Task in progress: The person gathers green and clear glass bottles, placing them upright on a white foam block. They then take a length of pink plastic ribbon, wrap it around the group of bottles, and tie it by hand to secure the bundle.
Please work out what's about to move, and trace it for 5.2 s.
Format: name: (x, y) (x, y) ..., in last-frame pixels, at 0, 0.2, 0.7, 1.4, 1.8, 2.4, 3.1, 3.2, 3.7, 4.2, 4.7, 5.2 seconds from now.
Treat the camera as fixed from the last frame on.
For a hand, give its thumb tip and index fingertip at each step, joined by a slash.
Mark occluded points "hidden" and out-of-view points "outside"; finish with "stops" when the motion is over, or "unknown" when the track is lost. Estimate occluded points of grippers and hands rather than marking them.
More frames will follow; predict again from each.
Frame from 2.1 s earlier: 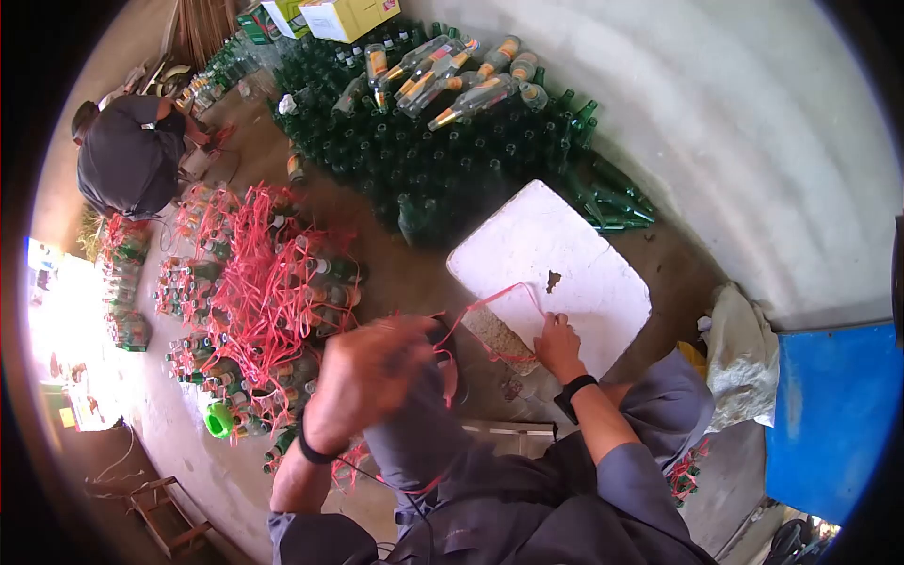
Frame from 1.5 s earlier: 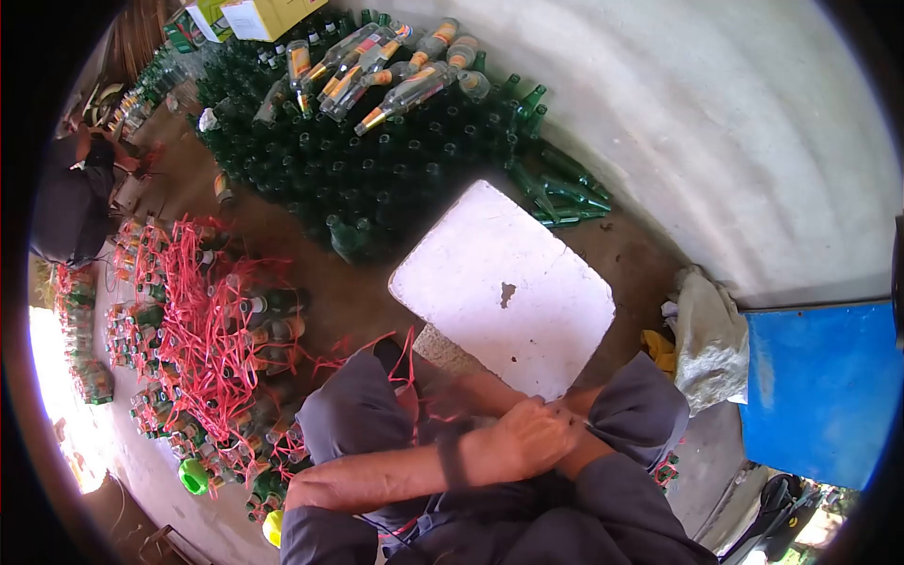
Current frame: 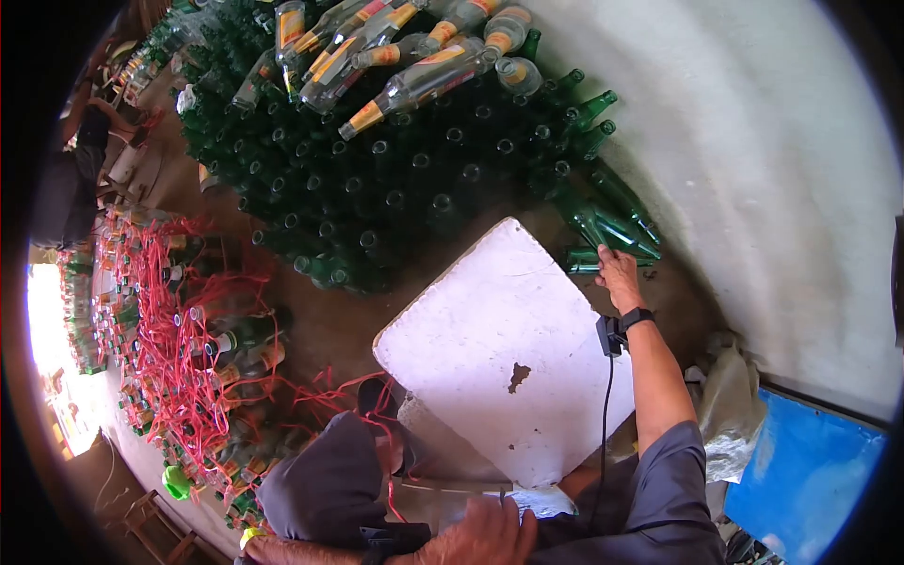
dusty green glass bottle: (582, 220) (592, 218) (625, 231) (500, 480) (505, 476) (500, 435) (504, 386) (503, 382) (512, 389) (520, 373) stops
green glass bottle: (590, 261) (590, 261) (590, 261) (590, 261) (590, 261) (590, 261) (590, 261) (590, 261) (590, 261) (590, 261) (598, 276) (615, 275)
left hand: (512, 546)/(516, 516) (511, 544)/(514, 515) (510, 532)/(513, 516) (514, 523)/(529, 478) (515, 523)/(537, 492) (509, 491)/(541, 453) (544, 421)/(543, 386) (544, 419)/(540, 384) (535, 440)/(548, 406) (531, 437)/(553, 392) (525, 439)/(552, 394) (528, 441)/(546, 401)
right hand: (599, 246)/(601, 259) (610, 233)/(610, 246) (676, 244)/(686, 257) (535, 543)/(542, 517) (551, 298)/(573, 273) (541, 289)/(563, 291) (540, 297)/(564, 279) (540, 296)/(563, 278) (596, 278)/(603, 276) (615, 273)/(611, 249) (618, 283)/(618, 268) (620, 305)/(637, 291)

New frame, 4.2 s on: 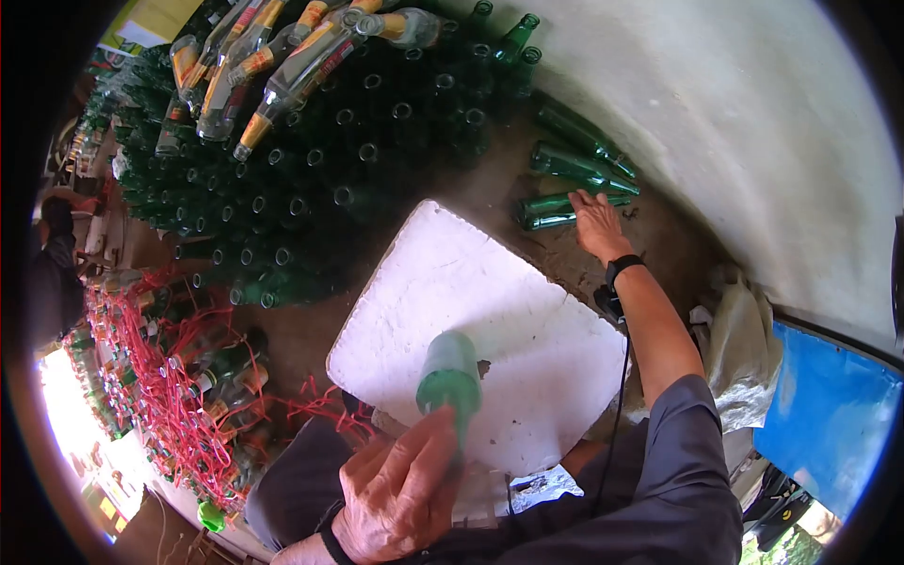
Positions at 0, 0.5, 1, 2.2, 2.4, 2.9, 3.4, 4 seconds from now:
dusty green glass bottle: (449, 381) (446, 380) (447, 390) (446, 457) (444, 447) hidden hidden (441, 406)
green glass bottle: (562, 210) (567, 226) (583, 226) (525, 430) (515, 433) (480, 418) (465, 408) (489, 368)
left hand: (442, 471)/(448, 427) (440, 471)/(448, 431) (452, 469)/(446, 436) (526, 507)/(525, 478) (523, 487)/(515, 453) (496, 450)/(495, 430) (497, 444)/(488, 417) (467, 448)/(515, 420)
right hand: (585, 222)/(575, 195) (592, 231)/(589, 214) (594, 258)/(613, 239) (513, 355)/(499, 390) (506, 350)/(488, 394) (515, 324)/(525, 365) (480, 383)/(471, 325) (504, 361)/(487, 312)

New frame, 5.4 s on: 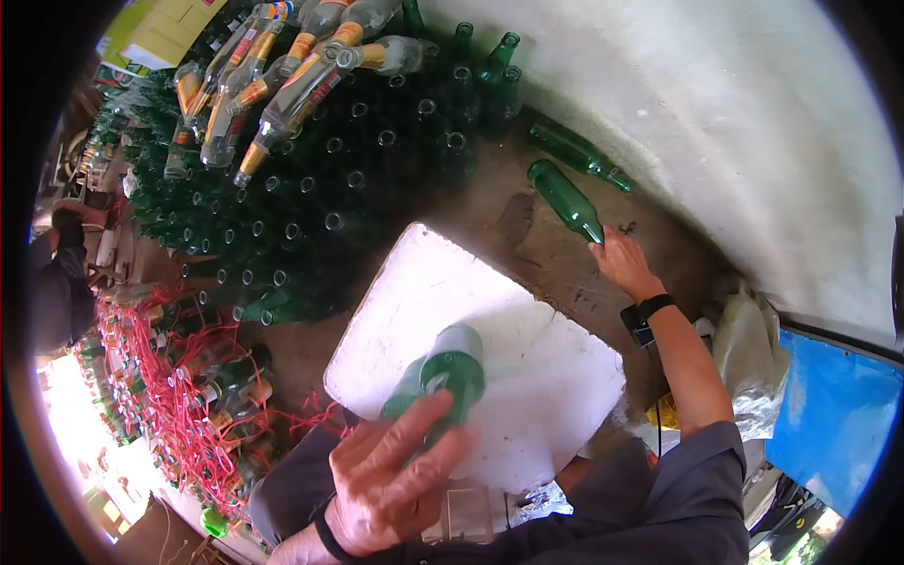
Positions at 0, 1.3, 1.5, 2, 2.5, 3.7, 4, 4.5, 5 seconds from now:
green glass bottle: (453, 373) (460, 416) (460, 415) (464, 412) (466, 410) (452, 369) (458, 360) (455, 370) (451, 388)
green glass bottle: (568, 202) (526, 416) (523, 410) (506, 411) (512, 395) stops
bright green glass bottle: (578, 154) (578, 154) (578, 154) (578, 154) (578, 154) (578, 154) (567, 163) (570, 175) (600, 239)
left hand: (428, 457)/(466, 432) (441, 473)/(460, 456) (442, 472)/(461, 455) (438, 463)/(459, 441) (441, 459)/(461, 440) (426, 455)/(462, 426) (442, 436)/(471, 415) (442, 445)/(465, 421) (440, 482)/(459, 449)
right hand: (595, 246)/(605, 237) (535, 461)/(571, 442) (527, 448)/(563, 428) (496, 455)/(542, 442) (572, 442)/(564, 404) (612, 199)/(620, 174) (599, 213)/(609, 201) (593, 224)/(600, 202) (640, 242)/(640, 218)

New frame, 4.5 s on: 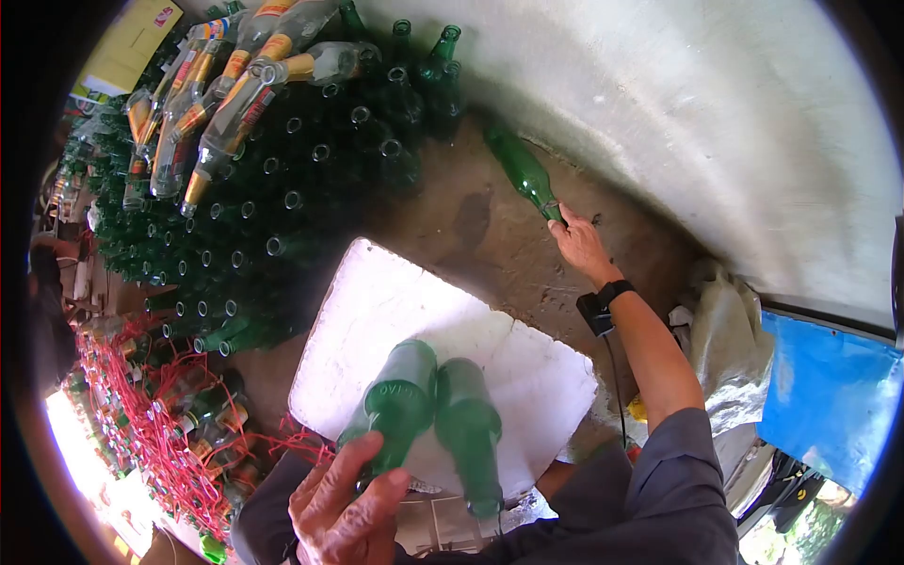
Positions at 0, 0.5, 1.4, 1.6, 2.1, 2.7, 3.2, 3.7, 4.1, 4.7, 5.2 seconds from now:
dusty green glass bottle: (356, 428) hidden hidden hidden hidden hidden hidden (365, 450) (380, 431) (416, 455) (401, 440)
green glass bottle: (400, 400) (398, 412) (401, 432) (399, 435) (403, 428) (400, 417) stops
bright green glass bottle: (524, 171) (557, 243) outside outside (516, 542) (522, 516) (530, 501) (529, 439) stops
left hand: (383, 484)/(397, 466) (389, 518)/(396, 492) (387, 518)/(383, 498) (383, 521)/(382, 502) (379, 511)/(389, 486) (386, 503)/(357, 461) (388, 522)/(326, 465) (381, 501)/(347, 454) (389, 476)/(366, 446) (427, 501)/(400, 476) (412, 492)/(375, 462)
right hand: (553, 221)/(560, 197) (603, 239)/(602, 213) (639, 526)/(650, 512) (582, 547)/(597, 529) (553, 514)/(568, 492) (531, 515)/(562, 474) (536, 513)/(556, 475) (548, 473)/(566, 416) (538, 475)/(552, 435) (538, 485)/(552, 449) (550, 474)/(561, 443)

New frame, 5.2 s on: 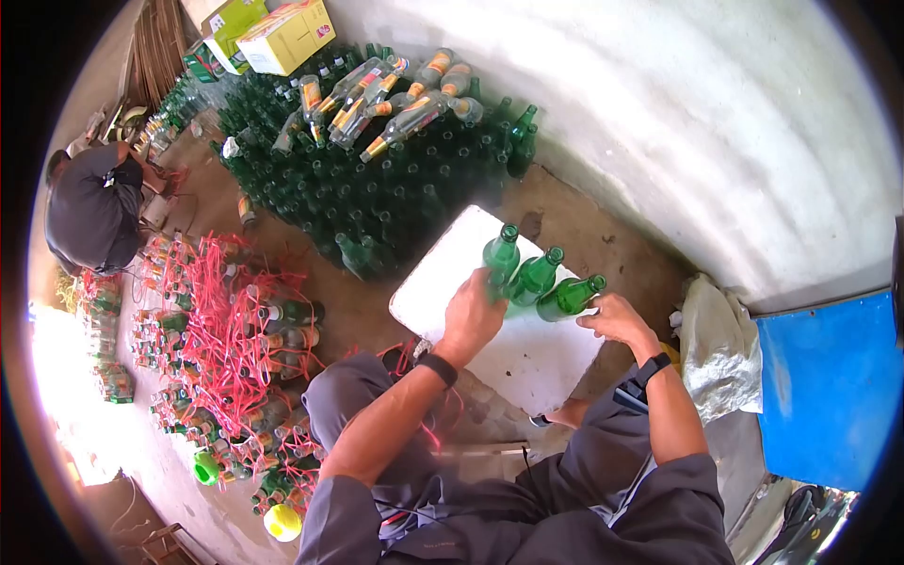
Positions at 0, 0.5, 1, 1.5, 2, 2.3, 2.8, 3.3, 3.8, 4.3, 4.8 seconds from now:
green glass bottle: (374, 258) (374, 258) (374, 258) (374, 258) (374, 258) (374, 258) (374, 258) (374, 258) (374, 256) (376, 264) (367, 286)
left hand: (502, 302)/(486, 274) (500, 307)/(475, 263) (502, 290)/(469, 241) (554, 356)/(561, 322) (533, 328)/(534, 321) (506, 305)/(507, 301) (411, 255)/(423, 260) (364, 255)/(358, 237) (374, 257)/(374, 240) (374, 268)/(368, 258) (354, 267)/(346, 262)
right hand: (583, 322)/(588, 314) (601, 316)/(597, 306) (613, 304)/(612, 299) (628, 247)/(638, 241) (544, 200)/(556, 180) (516, 310)/(519, 276) (499, 442)/(500, 414) (499, 420)/(498, 394) (496, 409)/(500, 386) (501, 408)/(508, 388) (503, 413)/(508, 394)

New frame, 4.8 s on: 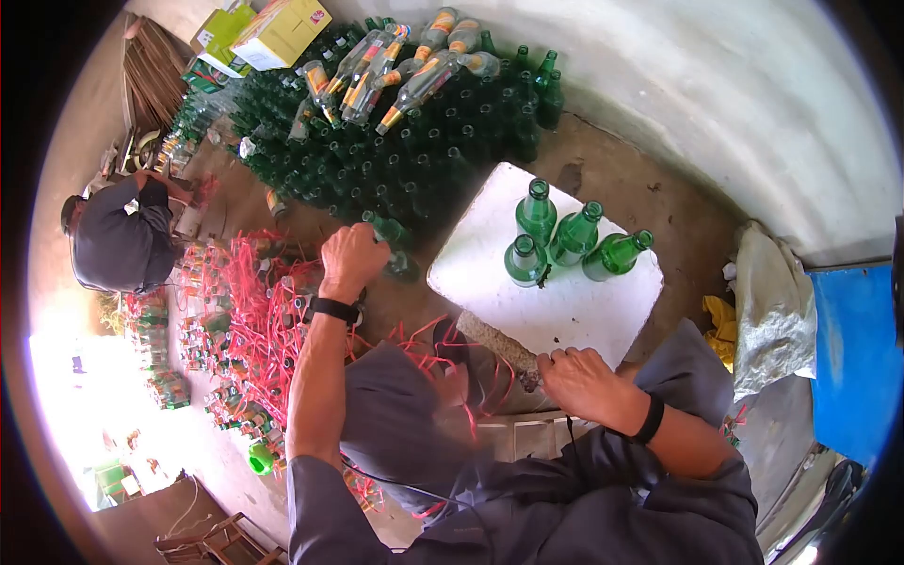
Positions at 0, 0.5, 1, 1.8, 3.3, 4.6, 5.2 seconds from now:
green glass bottle: (397, 261) (462, 338) (565, 354) (577, 298) (567, 277) (569, 292) (577, 293)
dusty green glass bottle: (387, 230) (387, 230) (387, 230) hidden (391, 240) (451, 340) (585, 340)
left hand: (377, 245)/(369, 241) (445, 326)/(428, 315) (565, 357)/(558, 340) (433, 195)/(446, 214) (378, 240)/(370, 229) (439, 340)/(421, 324) (587, 356)/(570, 346)
right hand: (547, 388)/(552, 367) (518, 386)/(523, 333) (536, 361)/(556, 316) (565, 305)/(585, 284) (556, 302)/(581, 272) (551, 298)/(582, 271) (597, 352)/(596, 325)

